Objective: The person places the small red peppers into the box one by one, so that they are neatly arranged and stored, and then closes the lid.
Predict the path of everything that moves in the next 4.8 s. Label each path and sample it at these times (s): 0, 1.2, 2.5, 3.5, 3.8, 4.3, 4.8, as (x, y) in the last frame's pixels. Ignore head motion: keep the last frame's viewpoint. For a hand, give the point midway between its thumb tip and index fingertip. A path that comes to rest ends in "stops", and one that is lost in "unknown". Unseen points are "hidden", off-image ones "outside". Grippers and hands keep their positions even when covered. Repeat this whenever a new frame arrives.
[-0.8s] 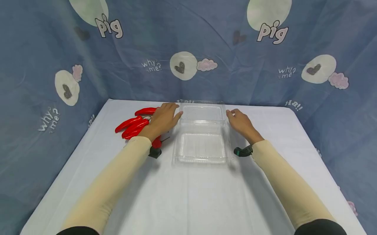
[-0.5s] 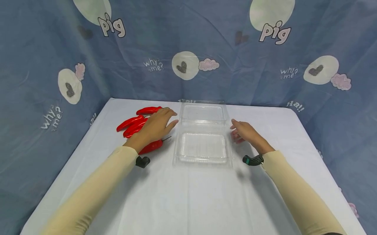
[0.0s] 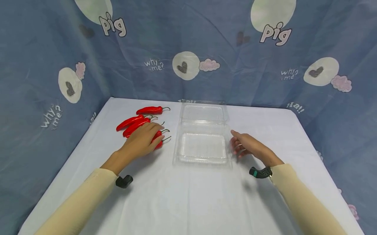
red chili pepper: (154, 146) (151, 149) (170, 135) (206, 134) (206, 134) (205, 138) (205, 139)
left hand: (159, 134) (151, 148) (171, 136) (205, 135) (205, 135) (203, 140) (203, 141)

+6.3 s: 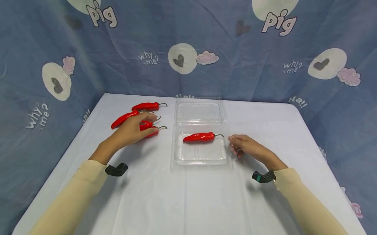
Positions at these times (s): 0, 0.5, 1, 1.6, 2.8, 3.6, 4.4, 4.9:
red chili pepper: (144, 133) (144, 133) (144, 134) (146, 134) (151, 133) (190, 136) (202, 141) (201, 145)
left hand: (152, 125) (146, 132) (146, 134) (148, 134) (153, 133) (191, 138) (204, 143) (204, 147)

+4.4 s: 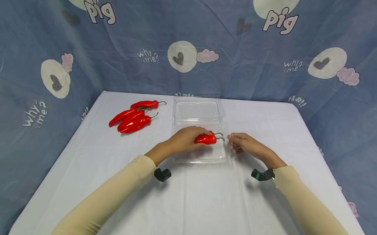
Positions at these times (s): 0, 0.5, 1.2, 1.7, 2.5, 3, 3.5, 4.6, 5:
left hand: (202, 141) (203, 145) (202, 146) (201, 146) (193, 138) (172, 123) (148, 120) (138, 124) (139, 124)

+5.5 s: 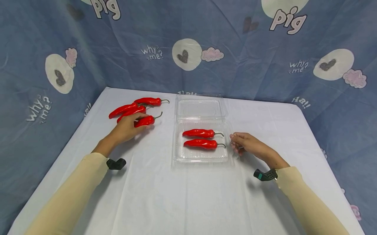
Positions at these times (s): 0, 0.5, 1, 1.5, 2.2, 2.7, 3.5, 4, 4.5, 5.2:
red chili pepper: (141, 122) (149, 121) (160, 122) (176, 129) (198, 142) (204, 149) (205, 150) (204, 153) stops
left hand: (143, 122) (152, 121) (164, 123) (178, 130) (200, 143) (206, 149) (208, 151) (207, 152) (201, 141) (168, 117)

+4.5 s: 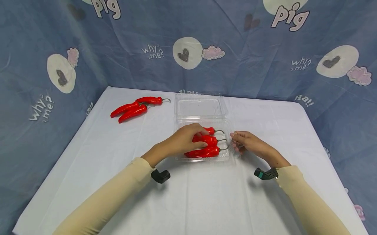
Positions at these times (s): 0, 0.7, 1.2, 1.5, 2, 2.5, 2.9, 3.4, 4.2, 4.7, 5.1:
red chili pepper: (133, 113) (133, 113) (133, 113) (133, 113) (134, 112) (133, 113) (134, 115) (138, 117) (154, 117) (165, 120) (176, 122)
left hand: (201, 140) (168, 116) (149, 111) (142, 111) (134, 111) (134, 112) (134, 114) (136, 116) (153, 117) (165, 120) (175, 122)

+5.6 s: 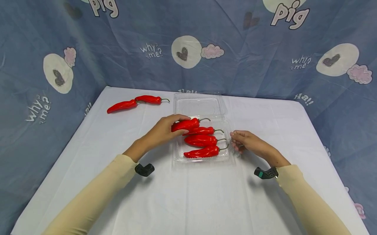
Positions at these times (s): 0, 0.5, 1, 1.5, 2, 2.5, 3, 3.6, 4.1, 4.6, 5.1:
red chili pepper: (184, 125) (192, 127) (199, 127) (205, 127) (205, 128) (201, 131) stops
left hand: (183, 127) (191, 128) (197, 128) (204, 128) (204, 130) (200, 128) (184, 119) (149, 106) (131, 102) (125, 103) (126, 106)

